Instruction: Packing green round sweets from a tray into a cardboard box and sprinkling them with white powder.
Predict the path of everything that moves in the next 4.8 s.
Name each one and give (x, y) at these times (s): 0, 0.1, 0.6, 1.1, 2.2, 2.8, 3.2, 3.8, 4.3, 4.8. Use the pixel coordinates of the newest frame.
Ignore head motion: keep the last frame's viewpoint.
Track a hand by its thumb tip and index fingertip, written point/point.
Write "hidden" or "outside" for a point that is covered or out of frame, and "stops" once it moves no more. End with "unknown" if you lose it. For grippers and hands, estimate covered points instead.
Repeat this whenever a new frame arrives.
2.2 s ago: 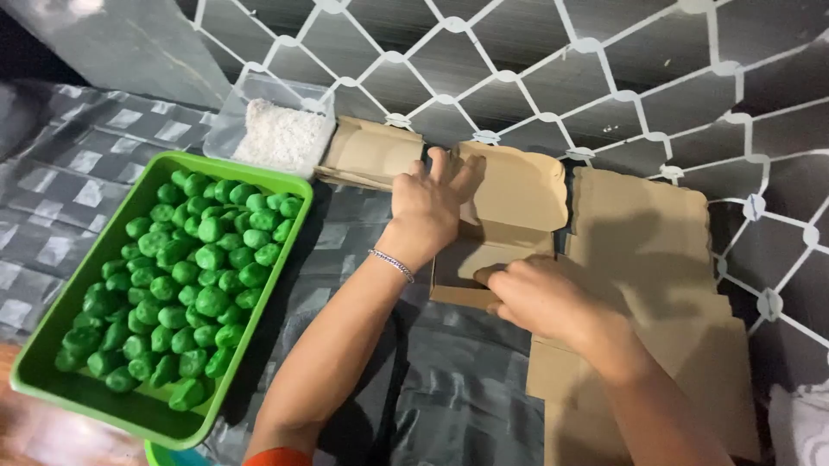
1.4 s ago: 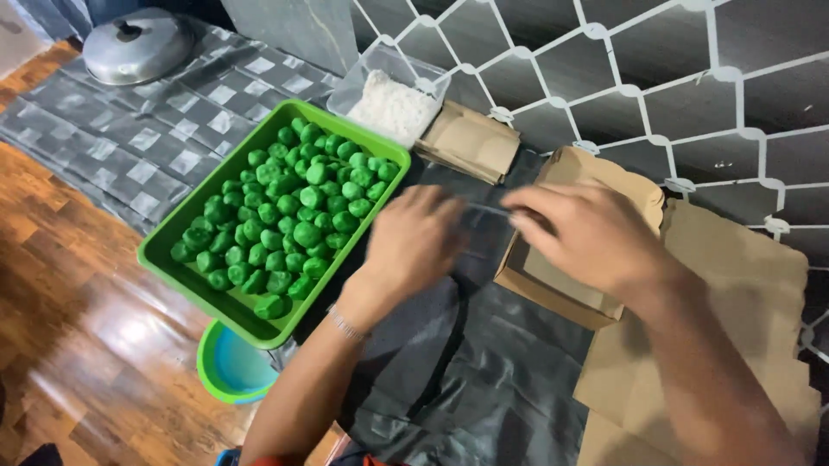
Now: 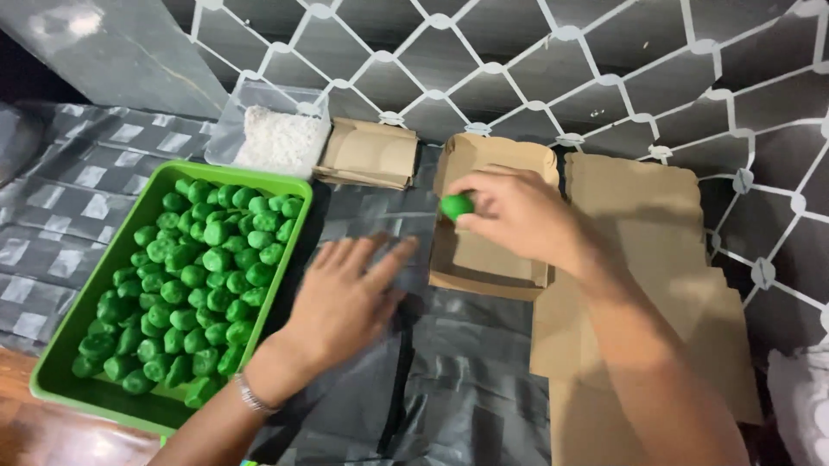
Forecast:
green round sweet: (455, 206) (472, 219) (450, 233) (440, 229) (439, 230) (444, 230) stops
green round sweet: hidden hidden hidden hidden hidden hidden hidden (299, 221) (471, 223) (472, 232)
left hand: (398, 293)/(413, 244) (416, 299)/(440, 256) (436, 305)/(442, 271) (430, 303)/(437, 270) (435, 303)/(438, 271) (290, 250)/(286, 228) (235, 234)/(224, 218) (299, 233)/(287, 206) (443, 240)/(443, 197) (438, 230)/(442, 214)
right hand: (470, 219)/(454, 196) (481, 230)/(470, 209) (453, 241)/(441, 215) (472, 239)/(448, 213) (451, 237)/(447, 214) (366, 229)/(348, 225) (250, 267)/(238, 242) (294, 244)/(283, 212) (473, 234)/(466, 207) (465, 232)/(475, 220)

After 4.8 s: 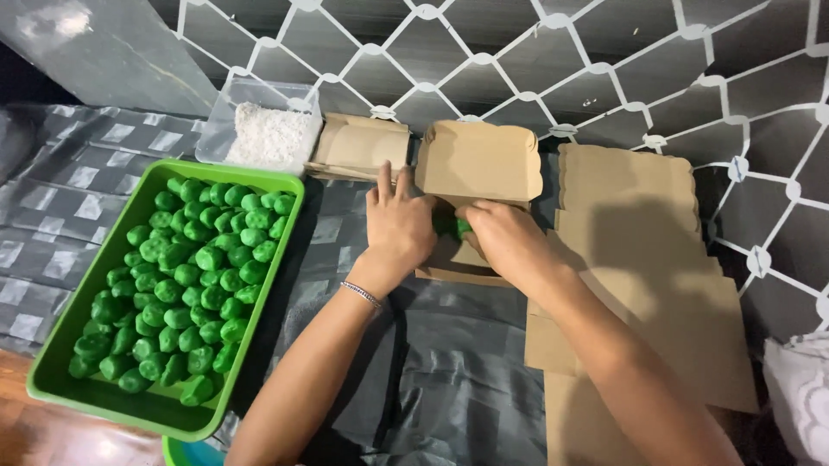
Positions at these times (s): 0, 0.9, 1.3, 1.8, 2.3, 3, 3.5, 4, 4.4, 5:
green round sweet: hidden hidden hidden hidden hidden hidden hidden (472, 217) (485, 231) (479, 229)
left hand: (428, 227)/(433, 211) (423, 225)/(430, 217) (422, 224)/(427, 220) (425, 230)/(426, 220) (428, 221)/(434, 214) (209, 255)/(210, 248) (251, 239)/(253, 198) (420, 226)/(417, 228) (449, 223)/(448, 211) (447, 222)/(445, 215)
right hand: (455, 229)/(466, 216) (461, 235)/(462, 211) (462, 235)/(483, 228) (463, 237)/(475, 223) (469, 219)/(478, 227) (222, 283)/(217, 273) (263, 245)/(239, 214) (478, 237)/(463, 201) (498, 231)/(486, 210) (490, 236)/(497, 227)

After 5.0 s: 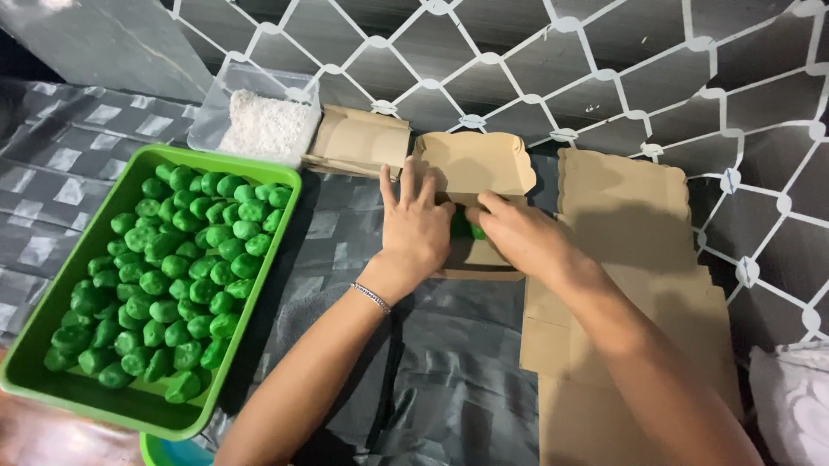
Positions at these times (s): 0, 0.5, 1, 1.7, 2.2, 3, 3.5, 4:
left hand: (450, 221)/(447, 213) (445, 224)/(449, 214) (446, 232)/(446, 218) (244, 203)/(248, 210) (244, 221)/(246, 221) (240, 232)/(236, 234) (246, 211)/(234, 186) (269, 211)/(277, 152)
right hand: (490, 237)/(498, 228) (490, 234)/(482, 206) (492, 226)/(494, 225) (333, 244)/(329, 240) (273, 243)/(253, 215) (268, 242)/(252, 215) (256, 239)/(246, 209) (279, 225)/(279, 195)

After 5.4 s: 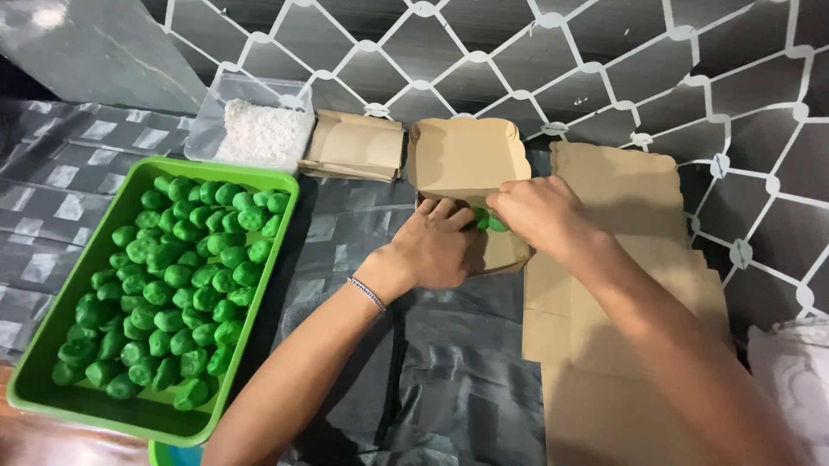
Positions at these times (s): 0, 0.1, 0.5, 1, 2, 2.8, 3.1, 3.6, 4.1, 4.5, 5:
green round sweet: hidden hidden hidden hidden hidden (362, 196) (468, 212) (433, 242) (432, 243) (429, 242) (420, 232)
left hand: (467, 267)/(462, 247) (467, 269)/(461, 248) (465, 274)/(452, 256) (442, 208)/(456, 202) (237, 258)/(229, 263) (318, 249)/(312, 221) (431, 285)/(441, 250) (422, 271)/(422, 270) (420, 269)/(421, 268) (420, 271)/(420, 269) (415, 278)/(422, 254)
right hand: (505, 211)/(511, 214) (503, 214)/(512, 214) (508, 214)/(517, 220) (527, 215)/(527, 212) (251, 255)/(253, 256) (378, 205)/(352, 188) (479, 215)/(460, 208) (430, 235)/(431, 238) (435, 245)/(428, 234) (433, 250)/(431, 233) (432, 234)/(421, 223)

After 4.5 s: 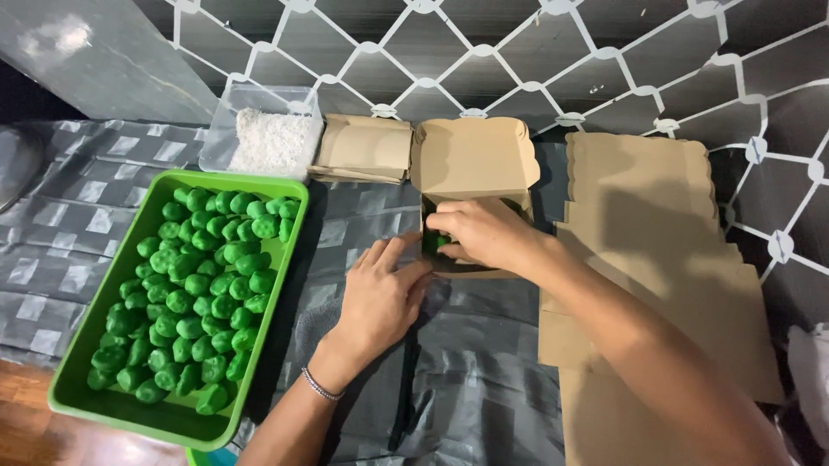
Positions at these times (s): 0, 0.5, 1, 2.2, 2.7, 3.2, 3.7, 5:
green round sweet: hidden hidden hidden (388, 209) (461, 244) stops
left hand: (426, 273)/(426, 271) (420, 280)/(427, 256) (247, 252)/(235, 246) (337, 252)/(323, 240) (415, 313)/(432, 268) (416, 308)/(431, 269) (415, 307)/(429, 268) (253, 250)/(254, 242)
right hand: (440, 250)/(438, 234) (437, 235)/(427, 224) (283, 230)/(277, 228) (390, 231)/(371, 214) (466, 256)/(449, 242) (467, 257)/(464, 237) (460, 260)/(459, 237) (274, 240)/(275, 241)

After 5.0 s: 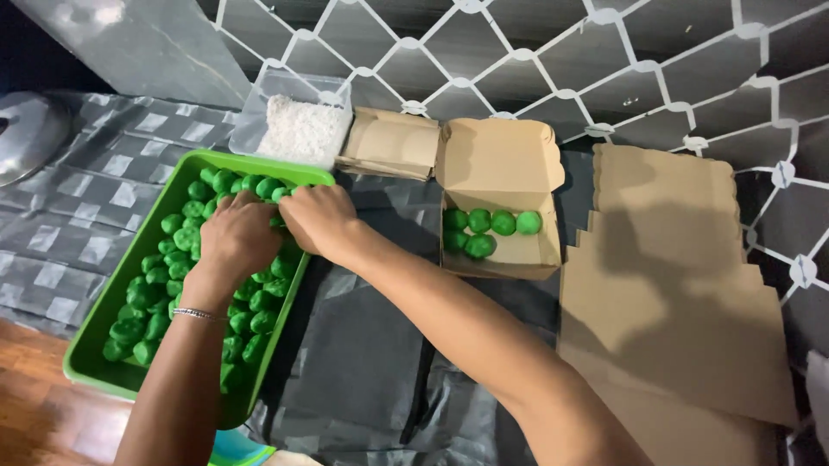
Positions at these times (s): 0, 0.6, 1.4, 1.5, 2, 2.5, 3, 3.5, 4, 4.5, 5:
green round sweet: hidden (453, 211) (509, 243) stops
green round sweet: hidden hidden hidden hidden hidden hidden hidden (327, 194) (529, 230) (528, 243) (539, 241)
left hand: (279, 231)/(279, 223) (411, 261)/(410, 231) (473, 281)/(482, 266) (474, 282)/(482, 267) (480, 287)/(486, 264) (362, 239)/(358, 230) (312, 240)/(302, 237) (312, 225)/(321, 186) (472, 249)/(477, 233) (489, 241)/(467, 190) (483, 234)/(468, 181)
right hand: (300, 223)/(301, 224) (468, 204)/(452, 207) (522, 223)/(523, 230) (516, 228)/(518, 235) (514, 233)/(529, 239) (353, 206)/(357, 203) (312, 192)/(318, 187) (336, 204)/(316, 180) (530, 244)/(528, 228) (535, 243)/(555, 243) (547, 229)/(547, 238)

